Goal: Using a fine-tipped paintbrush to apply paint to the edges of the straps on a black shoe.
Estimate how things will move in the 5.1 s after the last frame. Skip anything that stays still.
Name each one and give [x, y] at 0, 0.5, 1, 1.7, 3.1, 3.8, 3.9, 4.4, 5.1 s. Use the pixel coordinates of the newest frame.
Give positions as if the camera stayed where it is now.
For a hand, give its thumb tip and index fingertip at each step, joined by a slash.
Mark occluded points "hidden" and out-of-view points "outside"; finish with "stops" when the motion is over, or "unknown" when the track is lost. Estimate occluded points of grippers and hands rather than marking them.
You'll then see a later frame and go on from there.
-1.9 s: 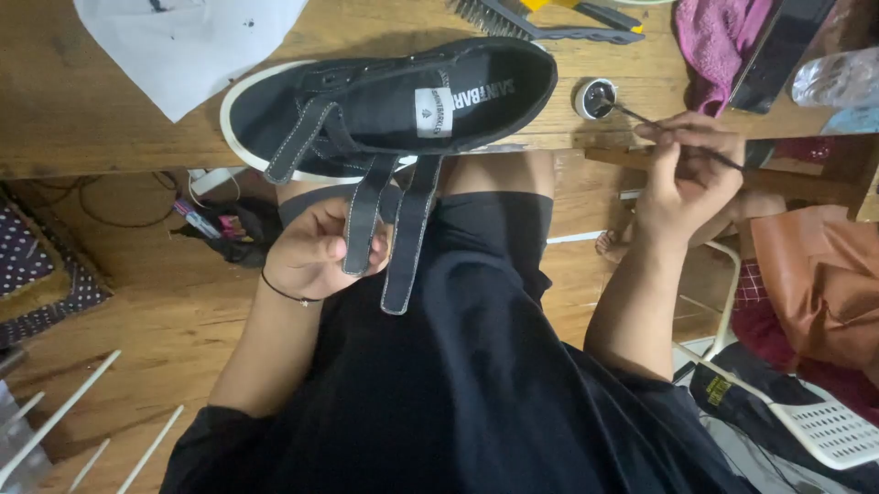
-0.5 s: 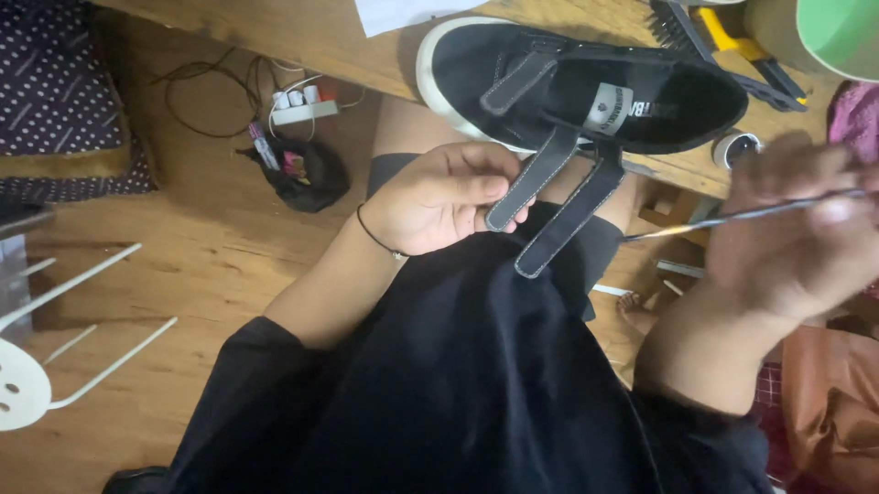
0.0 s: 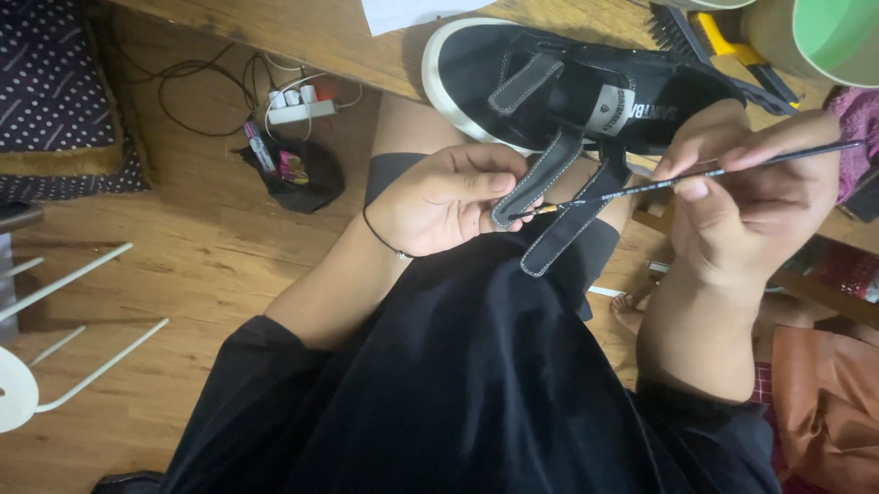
fine-tipped black paintbrush: [689, 177] [686, 172] [687, 176] [704, 173] [692, 173] [689, 167] [691, 167] [698, 160] [692, 157]
right hand: [686, 174]/[741, 163] [674, 165]/[728, 159] [676, 168]/[726, 165] [697, 163]/[755, 161] [680, 168]/[733, 158] [677, 158]/[723, 153] [679, 159]/[730, 152] [688, 150]/[739, 142] [686, 143]/[736, 142]

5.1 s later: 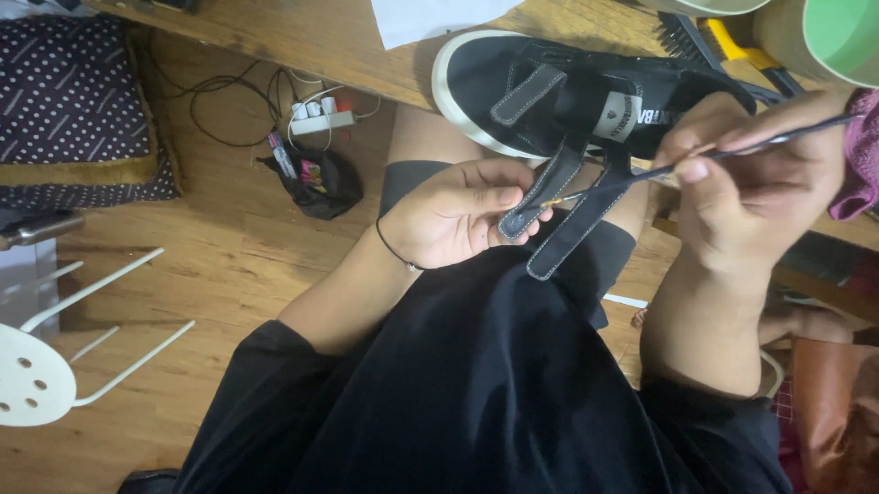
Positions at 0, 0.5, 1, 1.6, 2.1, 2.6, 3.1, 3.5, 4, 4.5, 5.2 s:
fine-tipped black paintbrush: [691, 162] [694, 172] [691, 190] [688, 198] [692, 194] [691, 203] [692, 213] [697, 211] [693, 206] [705, 203] [689, 205]
right hand: [684, 148]/[734, 147] [684, 162]/[736, 159] [689, 179]/[738, 182] [680, 184]/[725, 190] [689, 182]/[733, 188] [682, 192]/[735, 197] [681, 202]/[734, 205] [680, 206]/[737, 203] [683, 204]/[732, 198] [713, 195]/[756, 193] [671, 196]/[726, 192]

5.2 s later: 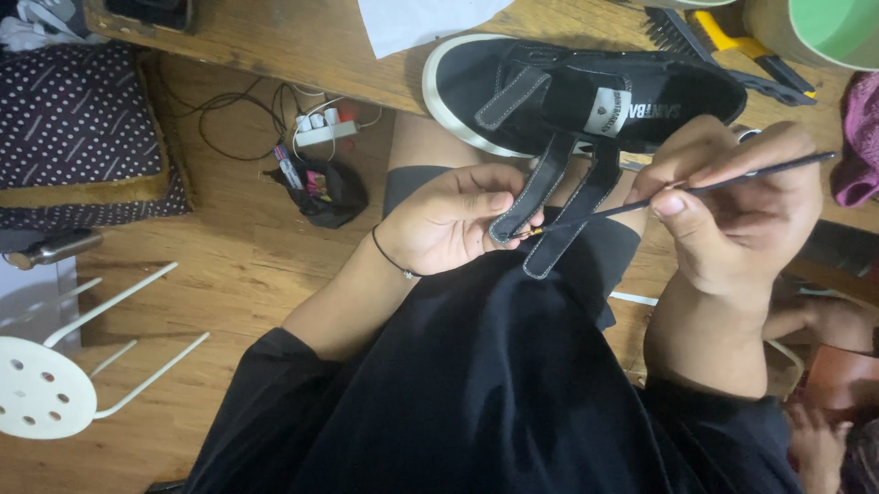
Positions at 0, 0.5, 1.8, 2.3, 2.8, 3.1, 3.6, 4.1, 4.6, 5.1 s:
fine-tipped black paintbrush: [673, 196] [678, 197] [661, 285] [668, 290] [661, 286] [665, 278] [769, 286] [874, 226] [854, 212] [854, 187]
left hand: [505, 201]/[528, 194] [507, 200]/[528, 193] [509, 203]/[531, 191] [512, 204]/[533, 196] [513, 205]/[531, 196] [513, 205]/[532, 196] [512, 203]/[531, 197] [495, 211]/[509, 210] [496, 208]/[504, 196] [513, 206]/[526, 193]
right hand: [654, 189]/[709, 182] [660, 187]/[714, 187] [663, 286]/[715, 296] [665, 290]/[723, 300] [673, 291]/[724, 297] [683, 278]/[729, 290] [818, 286]/[832, 292] outside [875, 201]/outside outside

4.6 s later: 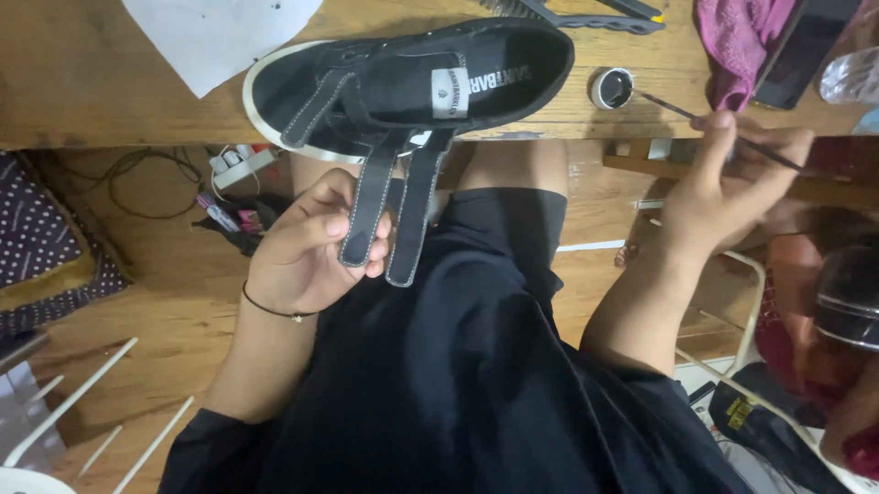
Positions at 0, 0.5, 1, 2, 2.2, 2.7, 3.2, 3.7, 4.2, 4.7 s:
fine-tipped black paintbrush: [714, 129] [703, 105] [501, 214] [494, 199] [492, 199] [492, 201] [496, 201] [495, 205] [491, 202] [487, 206]
black shoe with velcro straps: [411, 91] [382, 95] [368, 97] [362, 99] [366, 97] [361, 99] [368, 96] [364, 98] stops
left hand: [348, 225]/[353, 211] [362, 219]/[371, 202] [352, 204]/[371, 181] [346, 198]/[376, 173] [352, 197]/[378, 172] [349, 198]/[373, 176] [358, 201]/[379, 175] [354, 200]/[373, 176] stops
right hand: [728, 114]/[746, 129] [772, 149]/[764, 122] [510, 206]/[561, 196] [497, 182]/[549, 178] [498, 184]/[551, 181] [496, 182]/[549, 182] [500, 185]/[554, 183] [500, 188]/[551, 186] [497, 187]/[547, 184] [495, 194]/[545, 189]

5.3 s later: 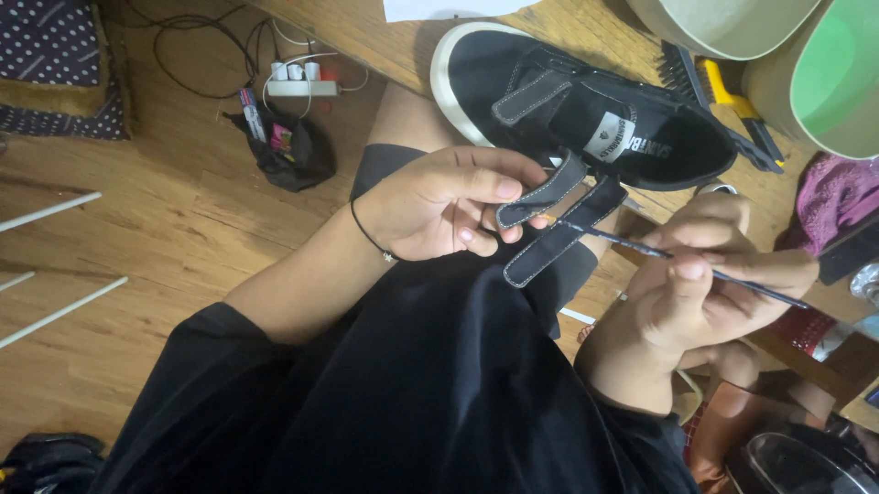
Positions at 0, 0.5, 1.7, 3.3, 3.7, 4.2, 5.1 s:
fine-tipped black paintbrush: [665, 255] [665, 260] outside [732, 269] [691, 251] stops
black shoe with velcro straps: [582, 114] [582, 113] [590, 114] [609, 117] [610, 122] stops
left hand: [514, 193]/[542, 183] [513, 193]/[541, 181] [507, 197]/[543, 199] [512, 210]/[543, 187] stops
right hand: [687, 246]/[727, 266] [688, 253]/[729, 274] outside [786, 270]/[764, 305] [718, 236]/[751, 250] [704, 234]/[744, 248] [714, 242]/[743, 251]

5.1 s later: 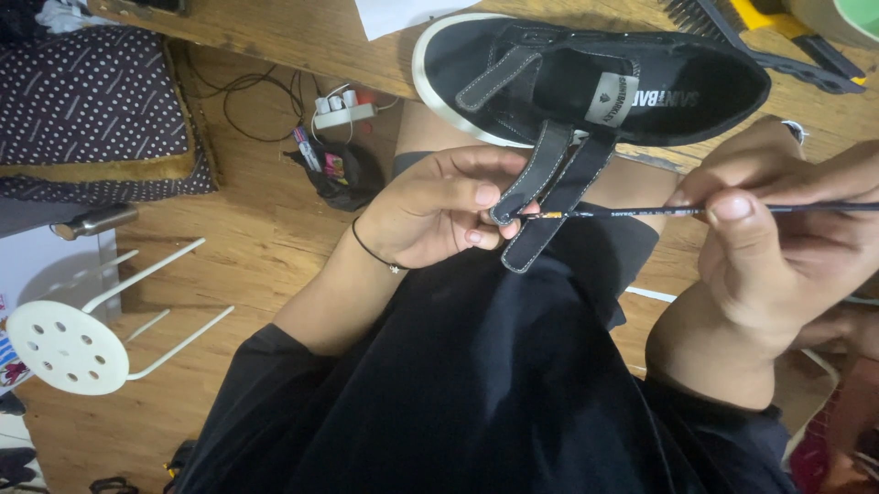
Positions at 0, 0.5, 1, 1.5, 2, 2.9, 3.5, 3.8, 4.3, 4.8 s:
fine-tipped black paintbrush: [698, 211] [695, 215] [699, 208] [712, 205] [705, 226] [708, 230] [660, 303] [662, 305] [694, 290] [648, 312]
right hand: [722, 194]/[764, 199] [714, 196]/[766, 203] [718, 187]/[769, 192] [732, 195]/[762, 201] [713, 211]/[758, 218] [733, 212]/[782, 226] [666, 311]/[710, 331] [671, 313]/[706, 330] [723, 299]/[771, 319] [651, 314]/[648, 340]

